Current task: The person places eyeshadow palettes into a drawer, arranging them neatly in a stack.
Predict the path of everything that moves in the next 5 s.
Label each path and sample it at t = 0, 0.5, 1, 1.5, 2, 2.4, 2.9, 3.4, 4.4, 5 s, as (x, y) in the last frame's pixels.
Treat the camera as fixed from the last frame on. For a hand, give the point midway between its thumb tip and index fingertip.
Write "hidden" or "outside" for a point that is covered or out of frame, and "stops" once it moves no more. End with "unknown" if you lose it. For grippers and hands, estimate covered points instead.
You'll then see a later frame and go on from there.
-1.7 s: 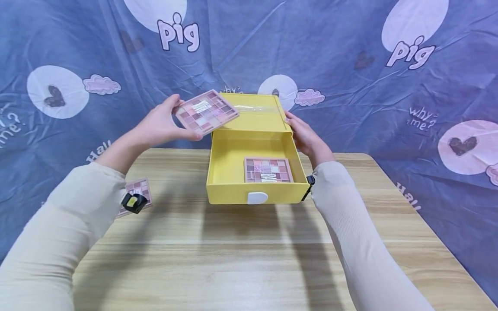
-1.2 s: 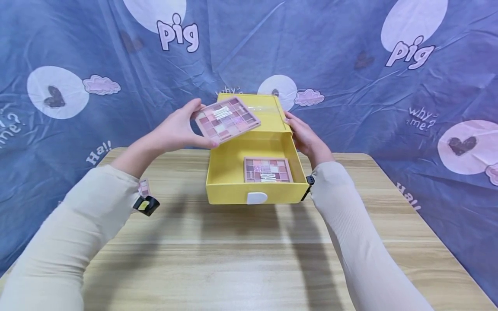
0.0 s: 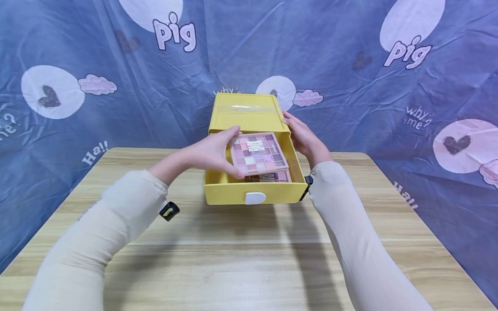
pink eyeshadow palette with small white lettering: (259, 154) (263, 163) (268, 166) stops
left hand: (247, 150) (254, 157) (260, 161) (260, 164) (260, 164) (260, 163) (261, 152) (251, 135) (192, 125) (154, 145)

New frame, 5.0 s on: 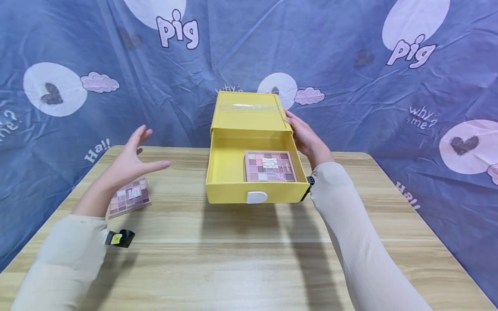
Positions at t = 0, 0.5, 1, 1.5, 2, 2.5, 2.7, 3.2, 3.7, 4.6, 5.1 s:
left hand: (157, 143) (142, 161) (131, 178) (124, 187) (121, 195) (126, 200) (126, 204) (122, 201) (121, 202) (121, 200) (120, 194)

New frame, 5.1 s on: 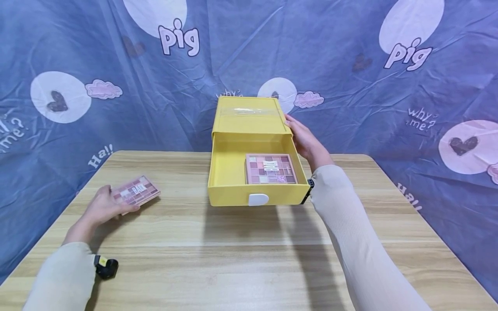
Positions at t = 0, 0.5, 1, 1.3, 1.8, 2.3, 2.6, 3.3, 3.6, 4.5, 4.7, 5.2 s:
pink eyeshadow palette labeled BACK: (136, 193) (133, 189) (127, 177) (123, 169) (128, 146) (149, 130) (160, 122) (193, 116) (209, 117) (247, 130) (252, 136) (259, 149)
left hand: (123, 197) (120, 193) (115, 183) (112, 178) (116, 155) (136, 134) (145, 124) (182, 120) (197, 118) (242, 133) (246, 138) (253, 148)

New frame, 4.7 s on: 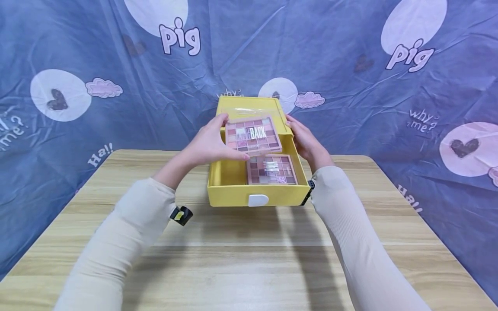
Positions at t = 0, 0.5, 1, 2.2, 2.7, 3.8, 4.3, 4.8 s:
pink eyeshadow palette labeled BACK: (253, 136) (260, 149) (264, 158) (270, 165) stops
left hand: (246, 139) (254, 149) (259, 157) (264, 161) (265, 159) (258, 147) (265, 180) (272, 206)

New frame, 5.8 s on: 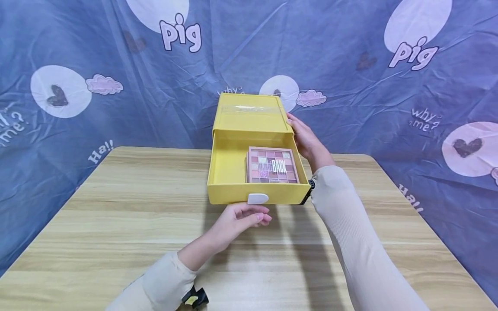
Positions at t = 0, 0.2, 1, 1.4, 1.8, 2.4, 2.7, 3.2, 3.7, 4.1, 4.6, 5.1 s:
pink eyeshadow palette labeled BACK: (273, 166) (273, 166) (273, 164) (272, 161) (270, 156) (269, 147) (268, 144) (267, 136) (268, 133) hidden hidden hidden
yellow drawer with white handle: (256, 168) (256, 168) (256, 167) (255, 165) (256, 161) (255, 156) (255, 153) (254, 148) (253, 146) stops
left hand: (271, 217) (270, 212) (269, 204) (268, 199) (268, 192) (266, 178) (266, 172) (265, 161) (264, 154) (263, 151) stops

